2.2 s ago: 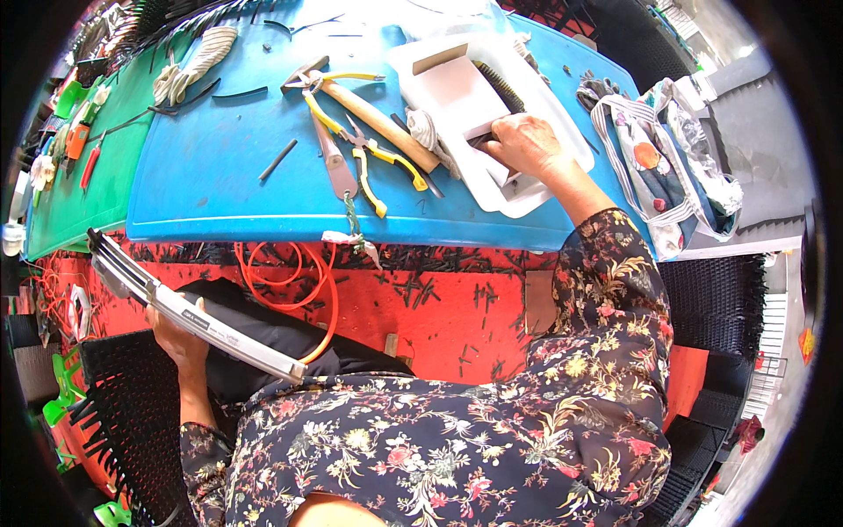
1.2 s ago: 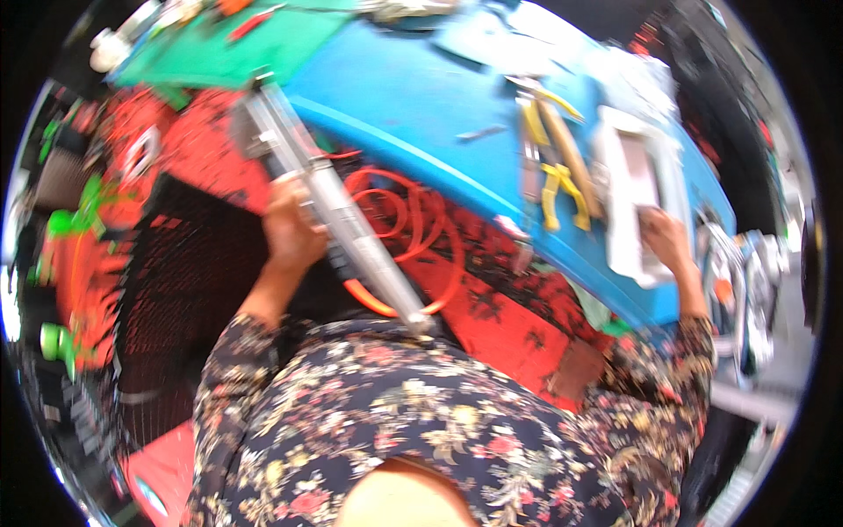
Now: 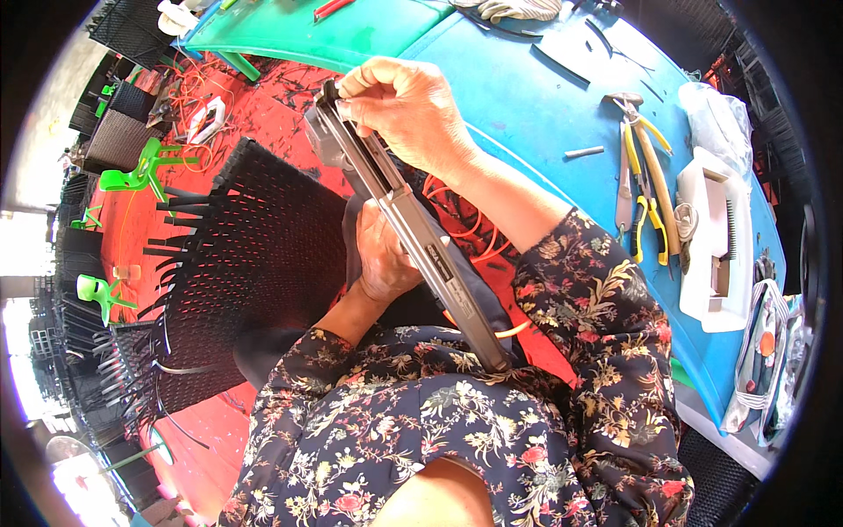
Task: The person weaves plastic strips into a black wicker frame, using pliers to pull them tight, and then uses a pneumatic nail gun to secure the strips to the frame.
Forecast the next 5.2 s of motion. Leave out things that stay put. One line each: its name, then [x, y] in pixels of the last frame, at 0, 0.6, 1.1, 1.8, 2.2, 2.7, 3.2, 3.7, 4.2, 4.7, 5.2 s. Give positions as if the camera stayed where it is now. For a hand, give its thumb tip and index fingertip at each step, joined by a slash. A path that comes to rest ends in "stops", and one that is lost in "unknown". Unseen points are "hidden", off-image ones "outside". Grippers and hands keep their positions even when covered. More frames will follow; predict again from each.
grey pneumatic nail gun: [382, 191] [394, 176] [394, 179] [370, 165] [378, 165] [380, 166] [391, 168] [393, 173] stops
strip of metal staples: [342, 103] [354, 85] [343, 90] [302, 37] [320, 31] [355, 75] [369, 91] [380, 98] [383, 95] [367, 89] [356, 90]
left hand: [438, 234]/[422, 225] [440, 213]/[420, 203] [435, 216]/[421, 189] [418, 195]/[402, 186] [408, 198]/[393, 173] [410, 215]/[397, 188] [423, 221]/[401, 204] [424, 224]/[405, 205] [421, 222]/[410, 197] [426, 226]/[404, 207] [424, 223]/[410, 198]
right hand: [340, 103]/[344, 97] [360, 89]/[361, 77] [337, 91]/[346, 92] [294, 46]/[307, 46] [307, 44]/[320, 40] [355, 98]/[351, 52] [375, 93]/[378, 93] [389, 102]/[395, 99] [389, 95]/[399, 100] [372, 89]/[376, 91] [350, 86]/[360, 89]

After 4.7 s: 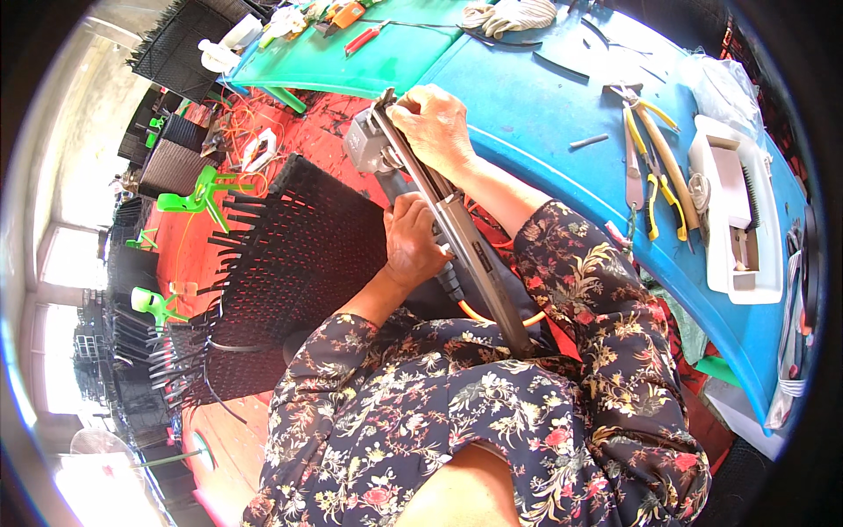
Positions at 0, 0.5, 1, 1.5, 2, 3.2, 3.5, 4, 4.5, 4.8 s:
grey pneumatic nail gun: [416, 180] [416, 181] [395, 192] [417, 186] [421, 188] [441, 124] [516, 95] [503, 84] stops
black wicker frame panel: [287, 263] [287, 263] [287, 263] [287, 263] [287, 263] [287, 263] [287, 263] [287, 263] [299, 309] [297, 305]
left hand: [458, 233]/[436, 215] [457, 229]/[440, 206] [464, 232]/[445, 207] [469, 223]/[442, 184] [474, 222]/[446, 203] [515, 183]/[481, 161] [522, 211]/[492, 165] [399, 227]/[388, 210] [317, 211]/[280, 182] [319, 215]/[303, 207]
right hand: [395, 110]/[401, 112] [376, 109]/[386, 111] [329, 101]/[342, 110] [403, 122]/[406, 125] [509, 279]/[512, 215] [488, 131]/[488, 83] [576, 98]/[561, 79] [334, 142]/[333, 135] [328, 200]/[319, 191] [329, 200]/[329, 188]

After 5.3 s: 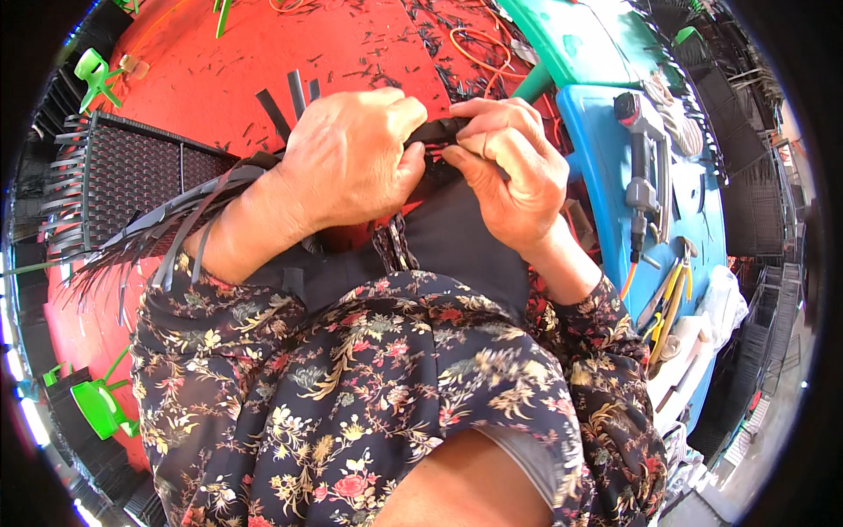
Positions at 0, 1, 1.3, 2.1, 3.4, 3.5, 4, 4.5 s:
black wicker frame panel: [263, 178] [273, 187] [263, 185] [264, 178] [285, 159] [287, 158] [293, 156] [287, 163]
left hand: [418, 150]/[405, 131] [420, 157]/[422, 124] [407, 150]/[428, 114] [416, 140]/[436, 117] [418, 131]/[416, 72] [431, 133]/[417, 76] [445, 131]/[425, 104] [440, 139]/[416, 121]
right hand: [442, 153]/[467, 152] [443, 117]/[426, 117] [445, 116]/[429, 109] [447, 166]/[453, 164] [441, 95]/[438, 72] [441, 95]/[440, 65] [480, 77]/[477, 48] [466, 79]/[457, 68]

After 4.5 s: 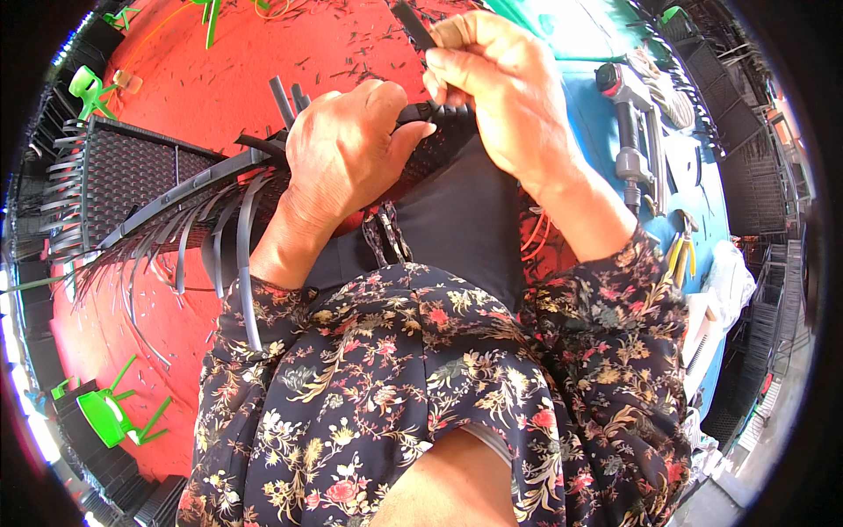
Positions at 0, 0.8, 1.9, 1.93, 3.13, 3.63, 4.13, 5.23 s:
black wicker frame panel: [270, 171] [268, 173] [259, 187] [259, 187] [254, 174] [257, 176] [265, 175] [343, 133]
left hand: [417, 130]/[389, 113] [402, 132]/[414, 98] [391, 154]/[416, 113] [391, 154]/[417, 113] [394, 128]/[406, 94] [402, 130]/[400, 107] [411, 122]/[390, 107] [357, 69]/[363, 55]
right hand: [431, 62]/[422, 52] [389, 75]/[395, 79] [413, 119]/[399, 116] [415, 121]/[399, 118] [416, 127]/[410, 117] [425, 114]/[436, 116] [407, 70]/[410, 68] [419, 69]/[435, 17]

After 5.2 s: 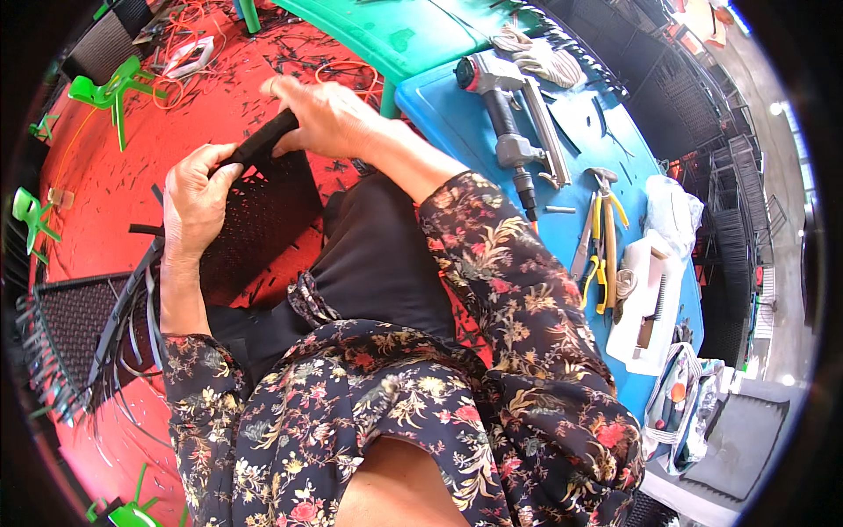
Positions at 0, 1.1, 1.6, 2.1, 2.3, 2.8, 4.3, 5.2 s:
grey pneumatic nail gun: [514, 119] [488, 108] [349, 198] [330, 211] [336, 216] [416, 186] [419, 149] [419, 149]
black wicker frame panel: [237, 231] [188, 295] [189, 292] [200, 294] [200, 301] [211, 280] [202, 272] [181, 298]
yellow-handled cutting pliers: [606, 204] [606, 204] hidden hidden hidden hidden [311, 136] [466, 61]
left hand: [228, 171]/[230, 155] [264, 195]/[268, 167] [269, 191]/[281, 161] [274, 197]/[287, 166] [277, 196]/[293, 166] [284, 190]/[293, 164] [212, 172]/[213, 161] [241, 227]/[230, 219]
right hand: [280, 148]/[280, 93] [500, 148]/[501, 136] [405, 271]/[410, 255] [389, 275]/[400, 263] [386, 271]/[399, 259] [441, 214]/[454, 213] [402, 118]/[394, 90] [494, 90]/[503, 76]

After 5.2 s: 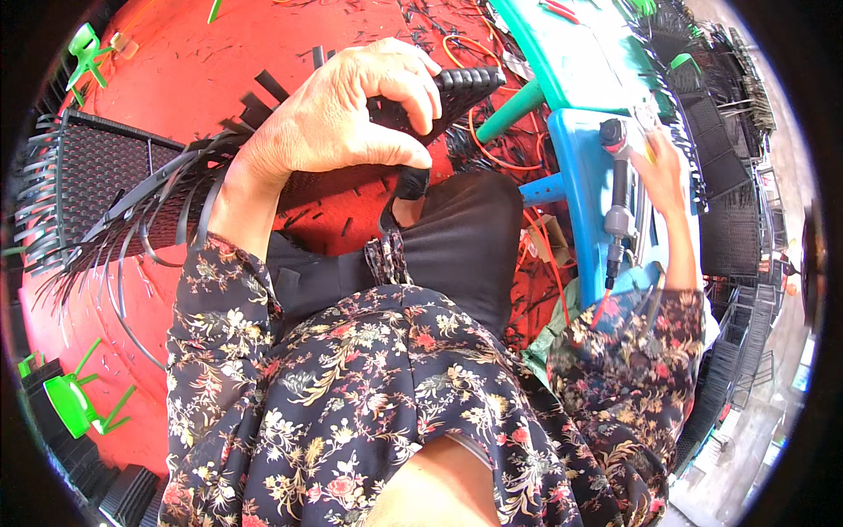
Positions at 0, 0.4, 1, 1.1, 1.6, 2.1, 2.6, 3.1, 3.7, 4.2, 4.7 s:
black wicker frame panel: [296, 171] [315, 162] [270, 161] [280, 160] [307, 165] [270, 171] [268, 166] [265, 174] stops
left hand: [424, 140]/[419, 126] [410, 86]/[432, 12] [412, 79]/[419, 9] [450, 113]/[481, 92] [417, 87]/[412, 70] [450, 119]/[424, 108] [431, 119]/[419, 102] [423, 116]/[444, 97] [413, 138]/[445, 95] [421, 137]/[445, 101] [419, 130]/[433, 106]
right hand: [632, 157]/[643, 149] [647, 205]/[664, 188] [432, 71]/[427, 35] [436, 69]/[428, 53] [466, 53]/[458, 69] [496, 56]/[498, 98] [397, 24]/[415, 37] [403, 46]/[391, 42] [438, 86]/[425, 89] [425, 93]/[412, 92] [432, 110]/[423, 110]

